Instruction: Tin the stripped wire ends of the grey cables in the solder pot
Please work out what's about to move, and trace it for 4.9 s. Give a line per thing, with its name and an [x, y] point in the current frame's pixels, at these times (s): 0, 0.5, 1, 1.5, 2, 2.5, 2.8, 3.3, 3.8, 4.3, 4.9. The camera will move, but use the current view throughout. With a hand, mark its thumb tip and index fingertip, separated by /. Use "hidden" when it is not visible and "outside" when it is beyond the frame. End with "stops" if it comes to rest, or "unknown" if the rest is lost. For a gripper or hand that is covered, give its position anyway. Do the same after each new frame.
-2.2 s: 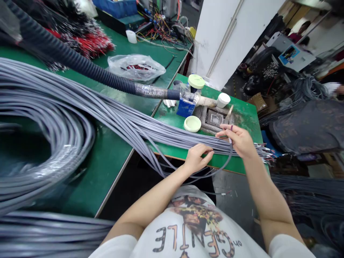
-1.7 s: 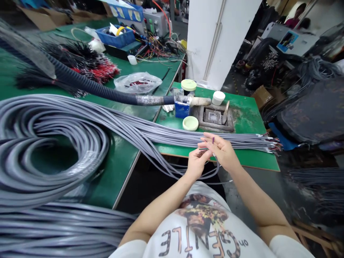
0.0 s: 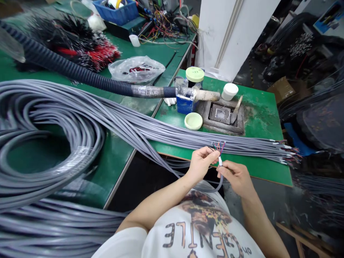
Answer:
grey multi-core cable: [219, 186] [217, 185] [218, 185] [250, 191] [234, 189] [229, 184] [222, 184] [226, 186] hidden hidden hidden
grey multi-core cable: hidden hidden hidden hidden hidden hidden hidden [217, 157] [257, 202] [233, 176] [229, 177]
left hand: [219, 152]/[216, 159] [216, 150]/[211, 159] [220, 153]/[213, 161] [241, 202]/[246, 203] [236, 175]/[243, 174] [236, 169]/[238, 152] [244, 169]/[249, 156] [251, 167]/[245, 161] [249, 196]/[246, 193] [225, 159]/[219, 159] [215, 154]/[217, 155]
right hand: [220, 168]/[220, 177] [216, 166]/[217, 176] [217, 169]/[218, 179] [242, 195]/[250, 208] [226, 196]/[226, 201] [222, 195]/[220, 198] [225, 190]/[222, 193] [246, 181]/[241, 183] [278, 183]/[268, 175] [224, 174]/[219, 174] [221, 176]/[216, 177]

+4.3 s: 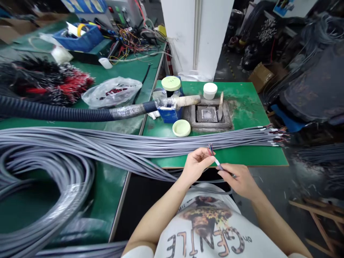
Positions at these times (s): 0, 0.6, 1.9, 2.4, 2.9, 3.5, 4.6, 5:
grey multi-core cable: [228, 172] [224, 174] [222, 179] [222, 179] [219, 179] [218, 176] [216, 162] [215, 161]
left hand: [216, 158]/[211, 159] [206, 156]/[209, 155] [218, 157]/[215, 157] [220, 155]/[218, 156] [220, 157]/[219, 157] [215, 153]/[213, 157] [198, 151]/[200, 151] [197, 151]/[201, 151]
right hand: [220, 172]/[216, 173] [217, 174]/[214, 177] [220, 159]/[215, 147] [222, 160]/[216, 145] [222, 161]/[217, 145] [219, 154]/[216, 149] [182, 122]/[186, 123] [179, 123]/[184, 124]

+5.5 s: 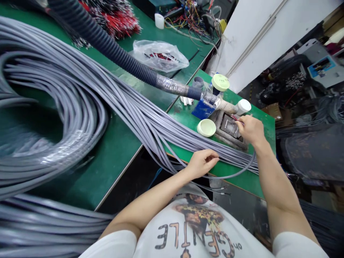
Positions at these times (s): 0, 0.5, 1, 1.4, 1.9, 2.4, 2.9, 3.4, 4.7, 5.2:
grey multi-core cable: [235, 174] [235, 174] [234, 174] [235, 174] [238, 182] [239, 184] [232, 189] [230, 188] [225, 196] [224, 196]
left hand: [218, 159]/[219, 160] [218, 159]/[218, 160] [218, 159]/[218, 161] [218, 159]/[218, 160] [218, 160]/[218, 160] [223, 160]/[222, 156] [229, 157]/[227, 156] [231, 164]/[232, 163] [228, 172]/[226, 171] [225, 170]/[224, 170]
right hand: [236, 122]/[238, 123] [237, 125]/[238, 127] [236, 125]/[237, 126] [236, 125]/[238, 127] [240, 138]/[241, 144] [234, 150]/[233, 154] [232, 160]/[228, 150] [235, 163]/[232, 156] [232, 150]/[232, 154] [225, 154]/[224, 155]

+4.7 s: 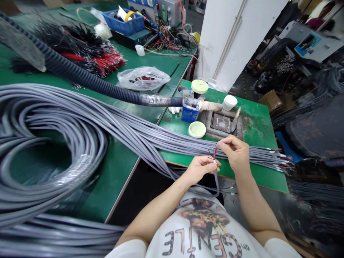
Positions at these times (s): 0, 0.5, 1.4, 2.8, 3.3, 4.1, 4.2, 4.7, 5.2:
grey multi-core cable: [218, 188] [218, 189] [218, 184] [226, 185] [243, 162] [230, 163] [230, 163] [245, 154] [237, 155]
left hand: [218, 165]/[218, 166] [216, 164]/[217, 165] [218, 164]/[216, 164] [204, 150]/[209, 147] [233, 207]/[243, 201] [226, 180]/[226, 179] stops
right hand: [217, 144]/[218, 147] [211, 149]/[212, 150] [213, 147]/[213, 154] [213, 161]/[207, 156] [218, 113]/[214, 115] [205, 115]/[204, 118] [205, 115]/[204, 117] [234, 106]/[231, 109] [235, 111]/[233, 112]

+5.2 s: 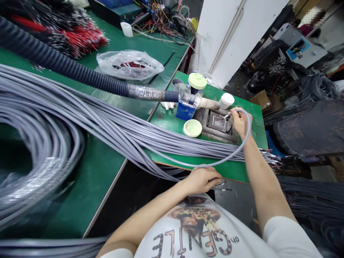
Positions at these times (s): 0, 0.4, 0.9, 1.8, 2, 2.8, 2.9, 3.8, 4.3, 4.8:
grey multi-core cable: [232, 156] [232, 154] [231, 153] [224, 140] [224, 140] [216, 204] [218, 205] [215, 177] [214, 177] [231, 192]
left hand: [220, 181]/[223, 181] [221, 181]/[223, 181] [221, 181]/[223, 181] [221, 181]/[222, 180] [221, 183]/[223, 182] [212, 158]/[218, 170] [212, 159]/[217, 170] [214, 163]/[223, 173] [214, 164]/[219, 179] [224, 172]/[226, 167]
right hand: [233, 111]/[230, 112] [233, 110]/[230, 112] [233, 110]/[230, 112] [231, 106]/[230, 110] [231, 106]/[230, 110] [221, 185]/[211, 181] [221, 188]/[211, 184] [221, 190]/[212, 189] [220, 189]/[211, 189] [238, 200]/[228, 197]

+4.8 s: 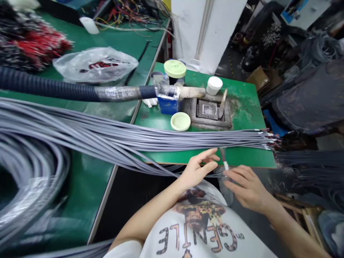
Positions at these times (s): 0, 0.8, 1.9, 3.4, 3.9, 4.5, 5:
grey multi-core cable: [228, 178] [219, 181] hidden hidden hidden hidden hidden
grey multi-core cable: hidden [237, 159] [223, 168] [215, 174] [213, 170] [214, 158] [216, 155]
left hand: [215, 161]/[218, 155] [228, 162]/[225, 161] [217, 163]/[212, 164] [209, 151]/[208, 152] [198, 144]/[199, 140] [203, 151]/[207, 149] [202, 151]/[207, 149]
right hand: [236, 185]/[226, 184] [234, 166]/[223, 169] [215, 167]/[213, 168] [215, 153]/[212, 154] [200, 137]/[204, 144] [184, 117]/[189, 122] [194, 109]/[198, 114]

